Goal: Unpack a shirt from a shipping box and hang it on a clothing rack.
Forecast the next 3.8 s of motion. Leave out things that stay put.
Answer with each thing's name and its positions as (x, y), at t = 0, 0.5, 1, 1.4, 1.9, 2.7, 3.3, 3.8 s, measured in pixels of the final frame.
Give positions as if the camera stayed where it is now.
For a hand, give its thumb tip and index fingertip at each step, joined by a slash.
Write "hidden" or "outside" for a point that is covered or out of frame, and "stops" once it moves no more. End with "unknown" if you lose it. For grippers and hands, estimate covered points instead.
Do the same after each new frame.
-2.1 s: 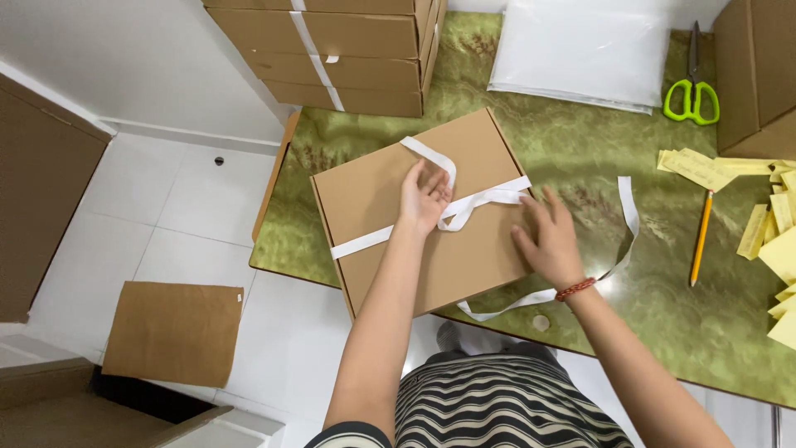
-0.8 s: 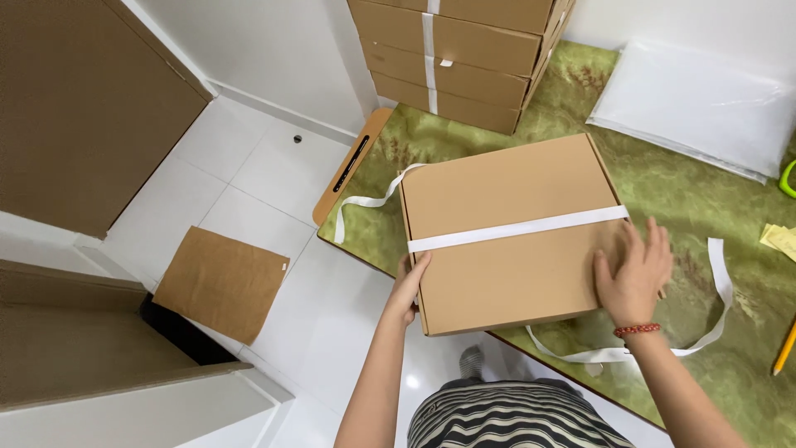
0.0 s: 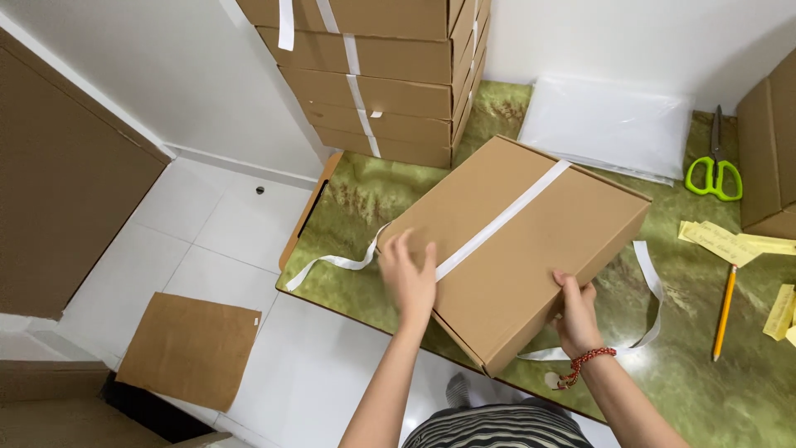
flat brown cardboard shipping box: (516, 249) (515, 302) (588, 267) (608, 234) (521, 223) (483, 227) stops
long white ribbon: (491, 228) (453, 277) (416, 283) (434, 287) (410, 330) (467, 425) outside outside
left hand: (434, 248)/(414, 233) (465, 215)/(465, 215) (307, 244)/(314, 243) (405, 245)/(403, 248) (394, 332)/(384, 332) (343, 445)/(346, 435) outside outside
right hand: (560, 275)/(566, 273) (603, 294)/(602, 280) (693, 286)/(677, 278) (689, 273)/(674, 269) (550, 271)/(559, 285) (548, 380)/(552, 371) outside outside

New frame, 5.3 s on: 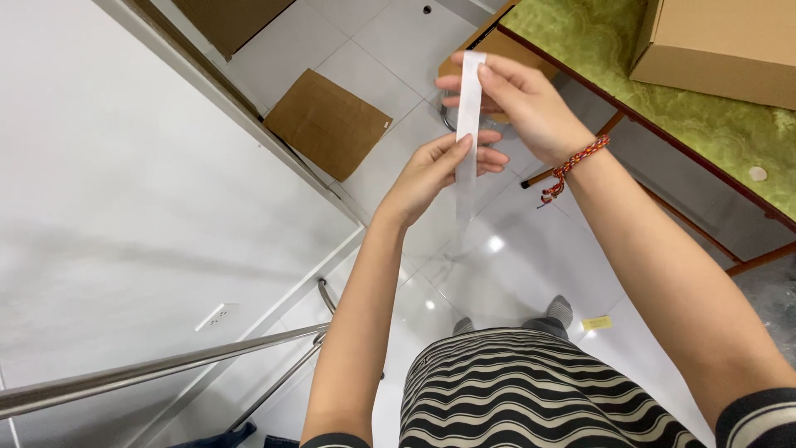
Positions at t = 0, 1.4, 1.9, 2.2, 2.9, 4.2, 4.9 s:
long white ribbon: (468, 131) (447, 164) (440, 158) (479, 170) (491, 188) (604, 170) outside
left hand: (467, 134)/(496, 140) (421, 94)/(446, 77) (378, 86)/(397, 69) (406, 142)/(447, 138) (508, 125)/(532, 144) (493, 160)/(521, 161) outside
right hand: (483, 70)/(455, 59) (473, 239)/(471, 241) (496, 220)/(489, 235) (515, 184)/(489, 183) (519, 158)/(480, 188) (628, 172)/(613, 170) outside

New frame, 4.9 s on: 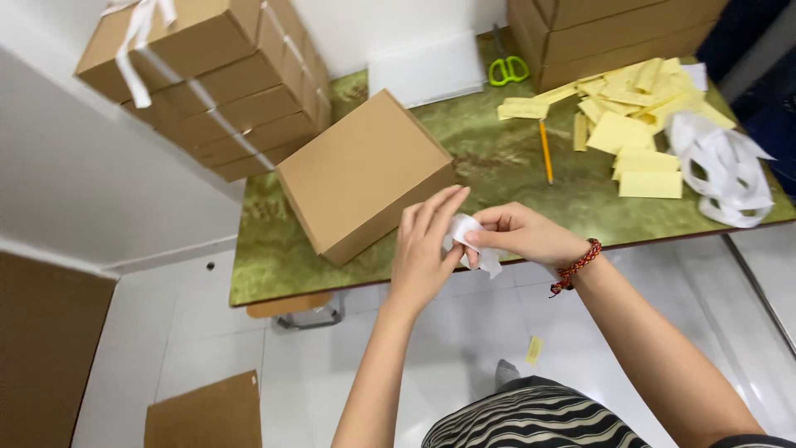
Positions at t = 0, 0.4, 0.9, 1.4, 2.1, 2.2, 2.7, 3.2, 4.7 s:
flat brown cardboard shipping box: (364, 174) (364, 174) (364, 174) (364, 174) (364, 174) (364, 174) (375, 183) (374, 205) (352, 210)
long white ribbon: (475, 240) (628, 179) (703, 126) (684, 131) (689, 129) (689, 129) hidden hidden hidden
left hand: (465, 244)/(470, 189) (598, 195)/(633, 175) (668, 144)/(692, 134) (635, 152)/(635, 147) (461, 225)/(463, 220) (443, 237)/(443, 233) (372, 299)/(375, 297) (377, 295)/(371, 305) (260, 125)/(262, 137)
right hand: (469, 238)/(458, 242) (602, 199)/(602, 187) (698, 162)/(694, 160) (686, 176)/(699, 167) (518, 182)/(513, 180) (497, 184)/(494, 175) (453, 174)/(456, 177) (465, 205)/(465, 203) (451, 212)/(445, 198)

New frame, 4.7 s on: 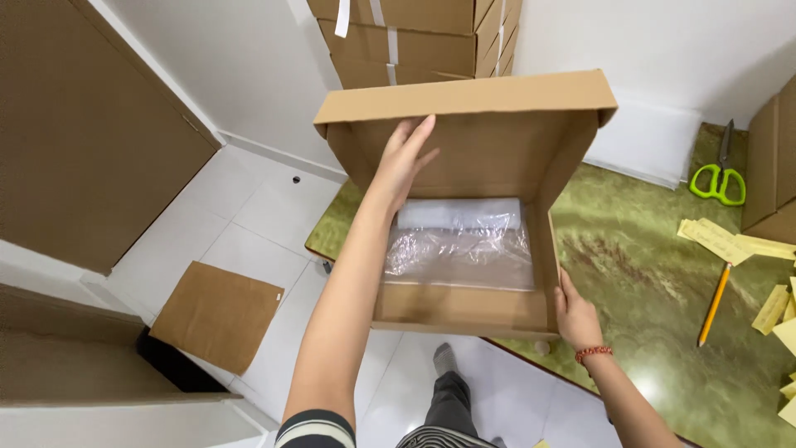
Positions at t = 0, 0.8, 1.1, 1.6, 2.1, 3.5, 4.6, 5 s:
clear plastic zip bag: (458, 249) (461, 255) (451, 254) (451, 254) (460, 233) (474, 315) stops
left hand: (433, 115)/(422, 113) (420, 261)/(406, 234) (403, 303)/(410, 257) (388, 271)/(400, 248) (391, 236)/(397, 208) (377, 369)/(379, 363) (400, 401)/(398, 416) (392, 403)/(389, 419)
right hand: (557, 294)/(559, 272) (558, 302)/(562, 275) (515, 290)/(511, 262) (511, 303)/(515, 260) (530, 249)/(534, 222) (585, 393)/(584, 371) (393, 426)/(397, 419) (408, 425)/(406, 424)

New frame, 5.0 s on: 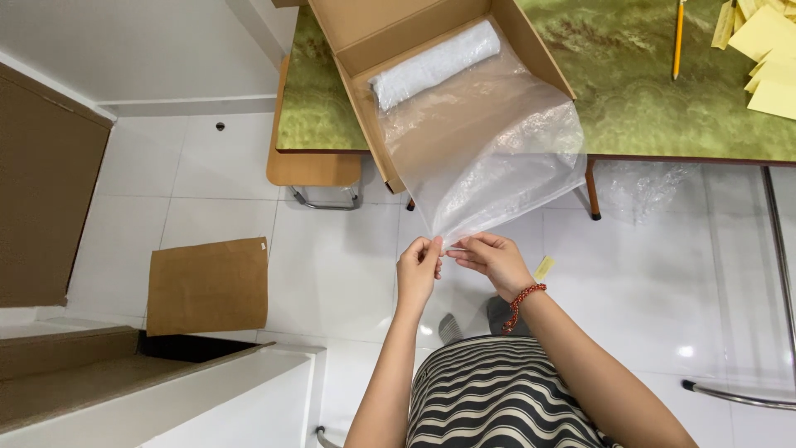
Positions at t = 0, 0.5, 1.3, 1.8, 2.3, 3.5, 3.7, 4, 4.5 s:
clear plastic zip bag: (479, 143) (472, 141) (464, 158) (481, 152) (488, 145) (506, 131) (505, 145) (501, 136) (523, 110)
rolled light blue-gray shirt: (435, 66) (435, 66) (435, 66) (435, 66) (435, 66) (435, 66) (448, 82) (440, 74) (431, 12)
left hand: (439, 240)/(442, 256) (445, 242)/(447, 257) (414, 252)/(417, 267) (530, 217)/(520, 205) (480, 204)/(479, 201) (425, 50)/(422, 65) (399, 57)/(402, 69) (388, 75)/(395, 86) (371, 77)/(349, 86)
right hand: (462, 242)/(459, 245) (456, 249)/(455, 249) (547, 185)/(549, 191) (589, 180)/(583, 182) (609, 175)/(605, 176) (454, 119)/(452, 112) (447, 93)/(450, 112) (433, 84)/(443, 107) (432, 56)/(435, 59)

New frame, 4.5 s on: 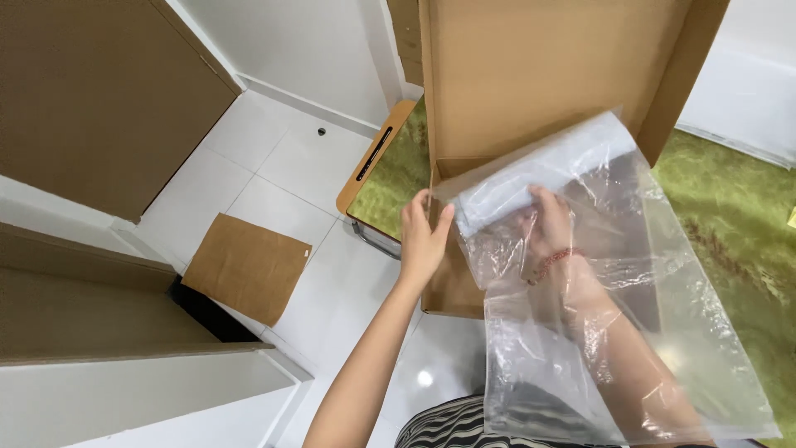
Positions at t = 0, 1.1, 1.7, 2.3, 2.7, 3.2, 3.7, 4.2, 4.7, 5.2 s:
clear plastic zip bag: (597, 292) (602, 266) (513, 273) (544, 278) (543, 279) (533, 242) (505, 237) (482, 281) stops
rolled light blue-gray shirt: (544, 172) (563, 179) (530, 237) (554, 271) (560, 274) (605, 249) (720, 267) (634, 339) outside outside
left hand: (450, 207)/(428, 194) (403, 189)/(424, 194) (349, 212)/(361, 210) (394, 147)/(389, 132) (427, 121)/(433, 116) (377, 134)/(380, 137) (359, 173)/(359, 172) (547, 287)/(547, 264) (527, 434)/(507, 361) (439, 383)/(454, 365)
right hand: (531, 188)/(533, 188) (553, 173)/(555, 161) (516, 229)/(538, 201) (567, 272)/(558, 236) (565, 276)/(553, 248) (602, 253)/(609, 255) (696, 257)/(720, 230) (611, 289)/(650, 251) (537, 422)/(563, 384) (494, 426)/(499, 411)

